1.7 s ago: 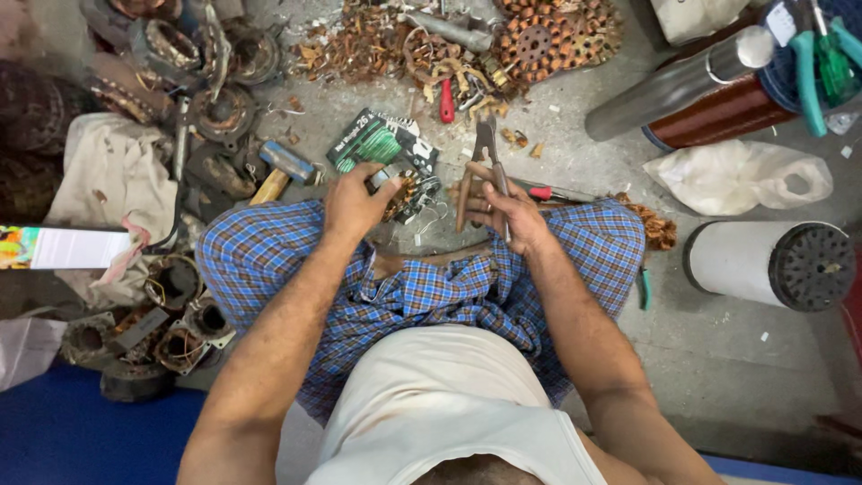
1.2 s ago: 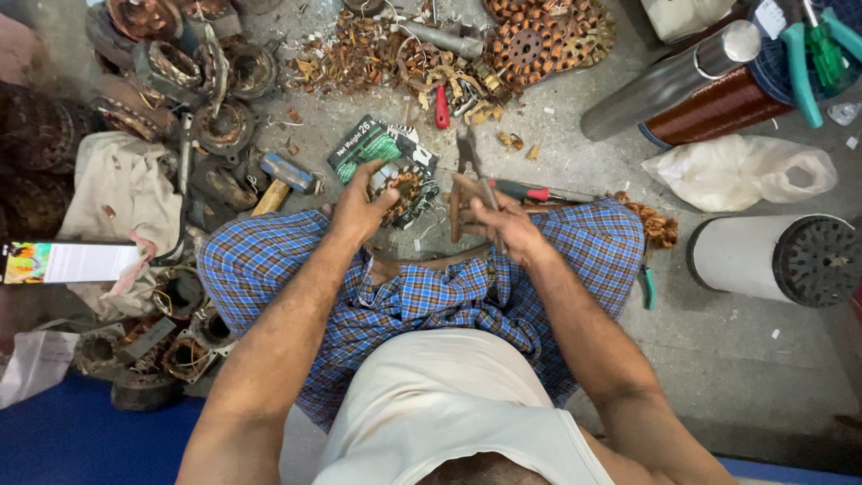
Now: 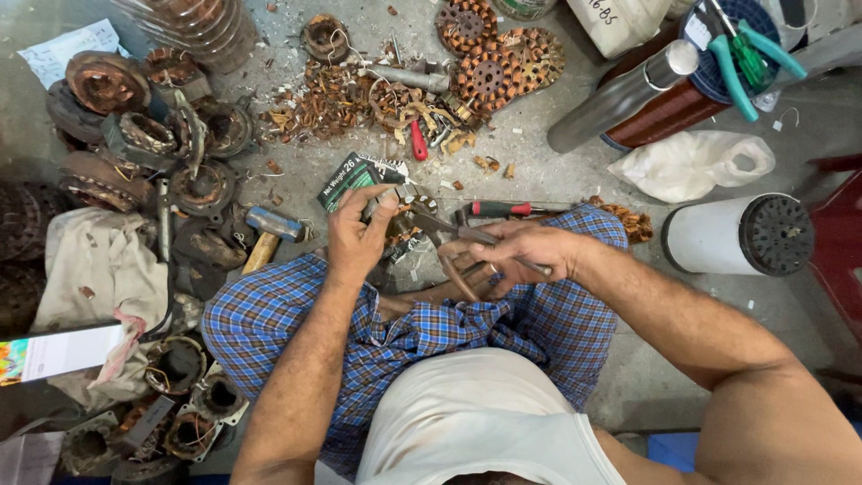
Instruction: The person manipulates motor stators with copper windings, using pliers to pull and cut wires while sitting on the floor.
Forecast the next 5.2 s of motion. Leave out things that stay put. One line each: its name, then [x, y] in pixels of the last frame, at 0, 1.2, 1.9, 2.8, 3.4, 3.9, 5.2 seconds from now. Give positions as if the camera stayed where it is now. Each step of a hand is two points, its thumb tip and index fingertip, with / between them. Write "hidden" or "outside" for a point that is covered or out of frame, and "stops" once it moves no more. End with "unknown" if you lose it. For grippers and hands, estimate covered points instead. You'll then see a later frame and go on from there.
round fan stator with copper windings: [395, 216] [382, 156] [376, 152] [385, 164] [390, 165] [393, 168] [387, 160]
large rusty metal cutting pliers: [451, 240] [433, 202] [428, 205] [449, 209] [433, 195] [442, 206] [436, 207]
left hand: [394, 198]/[391, 187] [358, 147]/[355, 131] [341, 136]/[346, 133] [381, 160]/[375, 143] [353, 144]/[360, 141] [367, 148]/[368, 145] [355, 154]/[358, 145]
right hand: [473, 248]/[445, 249] [419, 226]/[431, 233] [436, 224]/[410, 217] [459, 226]/[451, 230] [429, 211]/[455, 206] [448, 226]/[430, 219] [417, 233]/[434, 241]

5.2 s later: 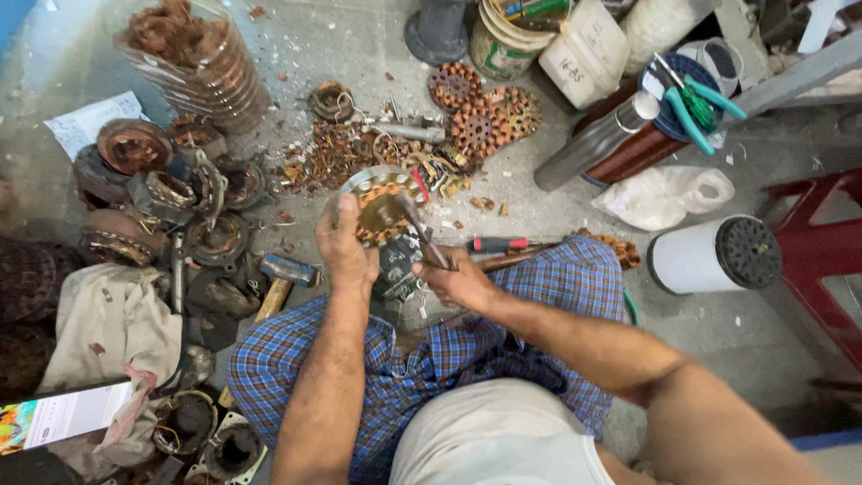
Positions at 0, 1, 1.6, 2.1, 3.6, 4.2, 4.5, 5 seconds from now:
round fan stator with copper windings: [381, 205] [384, 219] [390, 211] [384, 216] [390, 213] [384, 218] [385, 226] [386, 226]
large rusty metal cutting pliers: [428, 245] [447, 251] [434, 244] [427, 249] [436, 252] [435, 254] [446, 253] [446, 260]
left hand: [352, 202]/[355, 194] [376, 219]/[375, 203] [364, 201]/[364, 195] [345, 197]/[355, 198] [362, 209]/[364, 197] [347, 207]/[354, 204] [368, 217]/[370, 203] [381, 225]/[380, 208]
right hand: [412, 271]/[428, 278] [469, 259]/[443, 274] [427, 271]/[446, 270] [432, 271]/[416, 270] [421, 281]/[437, 280] [444, 272]/[422, 272] [467, 254]/[434, 273] [461, 275]/[447, 284]

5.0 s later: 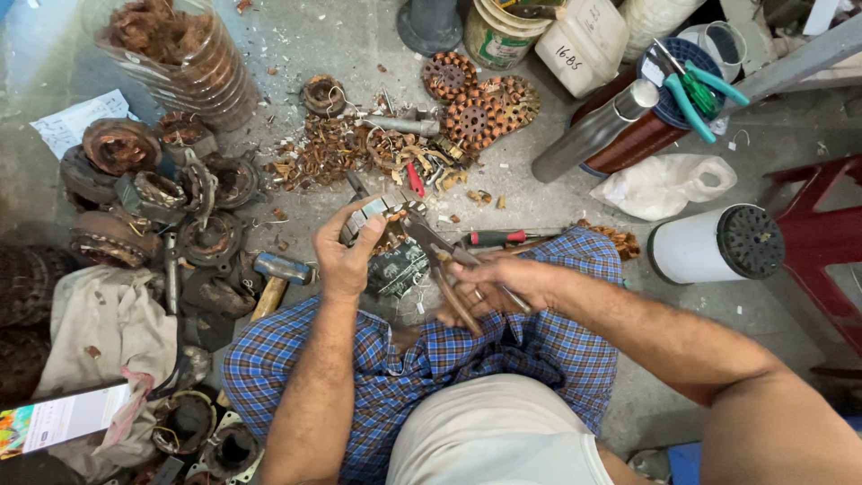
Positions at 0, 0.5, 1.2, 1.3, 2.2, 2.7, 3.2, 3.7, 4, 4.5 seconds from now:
round fan stator with copper windings: [381, 222] [377, 209] [390, 222] [392, 223] [399, 230] stops
large rusty metal cutting pliers: [443, 256] [431, 246] [441, 255] [445, 255] [420, 293] [423, 271] [451, 262] stops
left hand: [376, 222]/[375, 204] [335, 199]/[352, 193] [362, 200]/[359, 195] [373, 206]/[371, 195] [359, 204]/[374, 206] [352, 203]/[369, 204] [384, 218]/[388, 206] [400, 224]/[400, 209] [401, 225]/[402, 211] [398, 220]/[396, 205]
right hand: [459, 270]/[445, 279] [424, 267]/[445, 252] [460, 283]/[432, 266] [462, 275]/[432, 265] [428, 326]/[407, 318] [438, 300]/[410, 289] [466, 274]/[436, 271] [468, 279]/[438, 282] [456, 292]/[446, 293] [467, 298]/[452, 306]

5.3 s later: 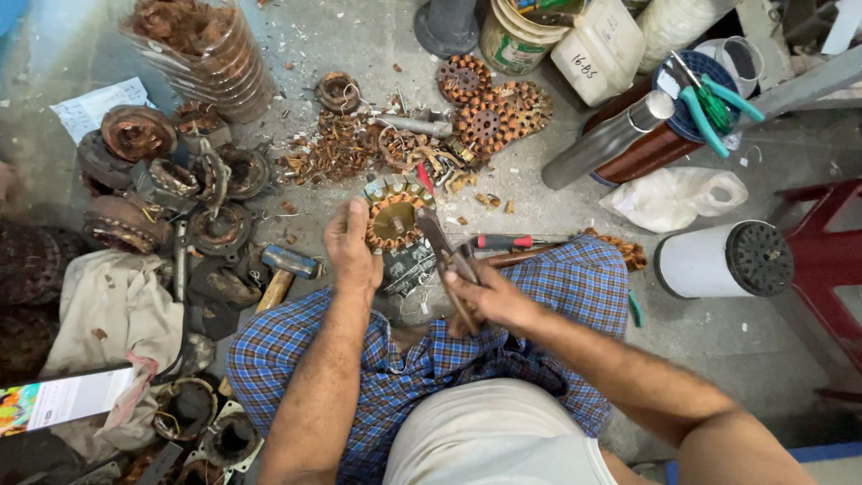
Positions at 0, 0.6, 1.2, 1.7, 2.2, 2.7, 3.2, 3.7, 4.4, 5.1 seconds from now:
round fan stator with copper windings: [395, 216] [397, 226] [398, 228] [403, 222] [400, 222] [404, 230] [409, 232] [403, 223] [414, 234] [414, 231]
large rusty metal cutting pliers: [446, 256] [458, 260] [457, 264] [441, 259] [442, 267] [463, 266] [461, 267] [435, 252] [461, 266] [465, 272]
left hand: [358, 206]/[365, 213] [373, 218]/[372, 210] [384, 223]/[379, 213] [371, 208]/[374, 208] [367, 207]/[369, 206] [398, 224]/[394, 212] [394, 223]/[397, 210] [368, 209]/[382, 208] [401, 219]/[403, 211] [423, 240]/[415, 212]
right hand: [451, 276]/[449, 278] [479, 271]/[438, 278] [469, 286]/[450, 285] [428, 281]/[440, 284] [454, 290]/[433, 279] [486, 272]/[455, 281] [481, 284]/[456, 311] [428, 278]/[441, 282] [472, 277]/[450, 279] [472, 292]/[476, 318]

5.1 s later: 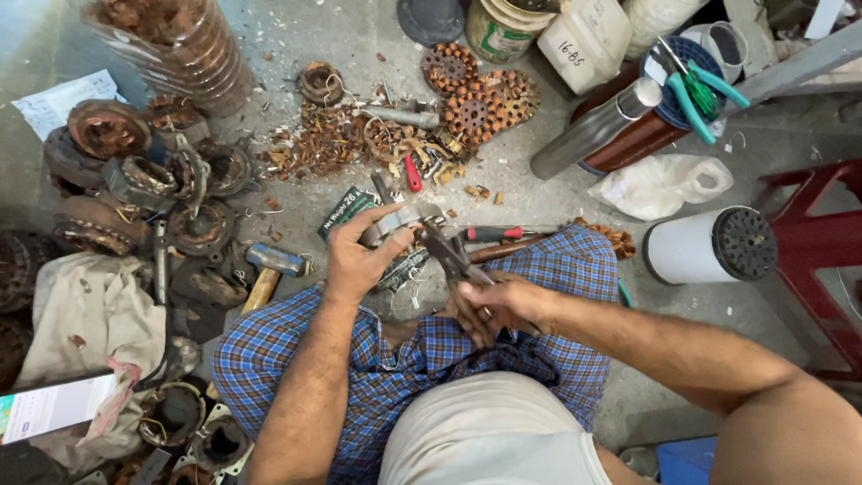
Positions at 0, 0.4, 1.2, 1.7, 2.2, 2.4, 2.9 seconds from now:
round fan stator with copper windings: [400, 225] [386, 224] [384, 227] [388, 228] [393, 226] [376, 217] [371, 213]
large rusty metal cutting pliers: [454, 265] [436, 255] [443, 251] [449, 265] [438, 249] [431, 239] [459, 223]
left hand: [410, 234]/[401, 206] [351, 203]/[365, 202] [370, 218]/[375, 207] [381, 222]/[383, 206] [362, 208]/[368, 199] [326, 200]/[345, 196] [347, 192]/[343, 191]
right hand: [460, 285]/[466, 310] [423, 280]/[433, 280] [466, 263]/[439, 267] [457, 280]/[446, 277] [427, 264]/[445, 263] [438, 249]/[444, 225] [466, 241]/[469, 210]

